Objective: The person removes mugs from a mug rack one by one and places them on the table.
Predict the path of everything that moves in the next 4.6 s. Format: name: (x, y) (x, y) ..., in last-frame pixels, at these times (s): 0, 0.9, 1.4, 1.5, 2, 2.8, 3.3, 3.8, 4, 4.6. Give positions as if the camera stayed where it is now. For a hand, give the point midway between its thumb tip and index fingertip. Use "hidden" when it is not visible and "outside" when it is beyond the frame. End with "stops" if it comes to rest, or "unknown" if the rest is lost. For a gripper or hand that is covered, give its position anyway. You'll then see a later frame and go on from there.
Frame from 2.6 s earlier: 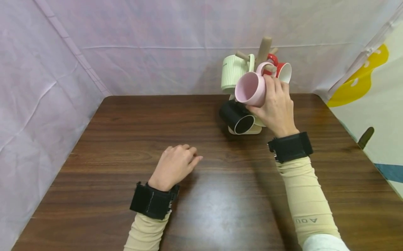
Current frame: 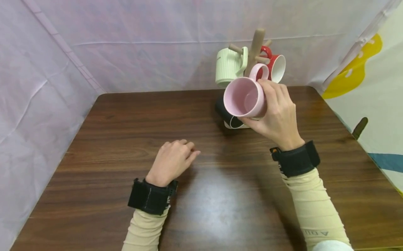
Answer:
pink mug: (247, 97) (241, 109) (241, 113) (239, 114) (239, 120) (237, 135) (234, 142) (234, 150) (233, 153) (231, 154)
left hand: (195, 151) (195, 150) (198, 149) (199, 149) (201, 145) (200, 127) (203, 129) (206, 133) (207, 135) (211, 137)
right hand: (247, 100) (240, 112) (240, 116) (239, 117) (237, 120) (238, 134) (235, 142) (236, 149) (234, 151) (232, 153)

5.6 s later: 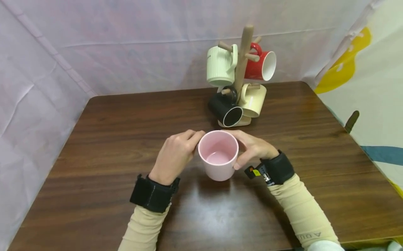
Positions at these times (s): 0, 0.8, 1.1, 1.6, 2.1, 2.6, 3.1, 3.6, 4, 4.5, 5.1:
pink mug: (219, 155) (193, 131) (188, 122) (175, 113) (166, 109) (158, 110) (154, 111) (151, 111) (148, 113) stops
left hand: (201, 139) (171, 118) (163, 120) (159, 123) (153, 119) (147, 118) (144, 118) (142, 119) (140, 121) (141, 123) (141, 124)
right hand: (219, 152) (216, 137) (216, 137) (218, 136) stops

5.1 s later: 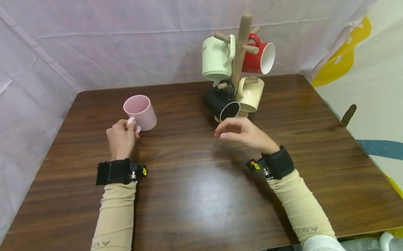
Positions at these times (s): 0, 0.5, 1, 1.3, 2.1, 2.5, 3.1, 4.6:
left hand: (133, 122) (125, 116) (138, 117) (154, 124) (163, 129) (163, 129) (161, 129) (196, 129)
right hand: (217, 135) (218, 134) (225, 133) (233, 135) (233, 133) (232, 127) (247, 100) (261, 60)

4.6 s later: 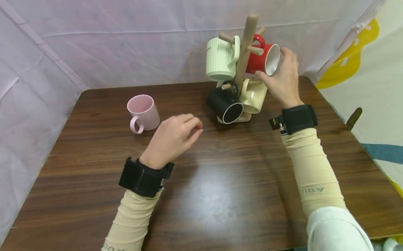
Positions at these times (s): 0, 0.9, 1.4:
left hand: (199, 129) (229, 147) (235, 152)

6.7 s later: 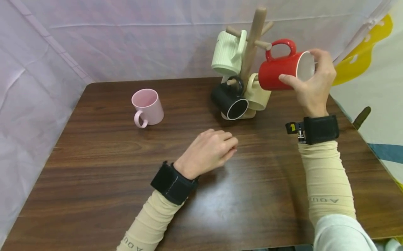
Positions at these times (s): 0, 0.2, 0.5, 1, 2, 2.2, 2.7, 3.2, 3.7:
red mug with white interior: (286, 71) (284, 74) (284, 74) (281, 78) (268, 88) (265, 88) (260, 92) (255, 96) (252, 102)
left hand: (231, 149) (231, 148) (231, 148) (232, 146) (227, 141) (225, 140) (222, 136) (218, 133) (216, 130)
right hand: (292, 61) (288, 65) (289, 65) (287, 68) (271, 78) (268, 79) (263, 82) (256, 88) (252, 94)

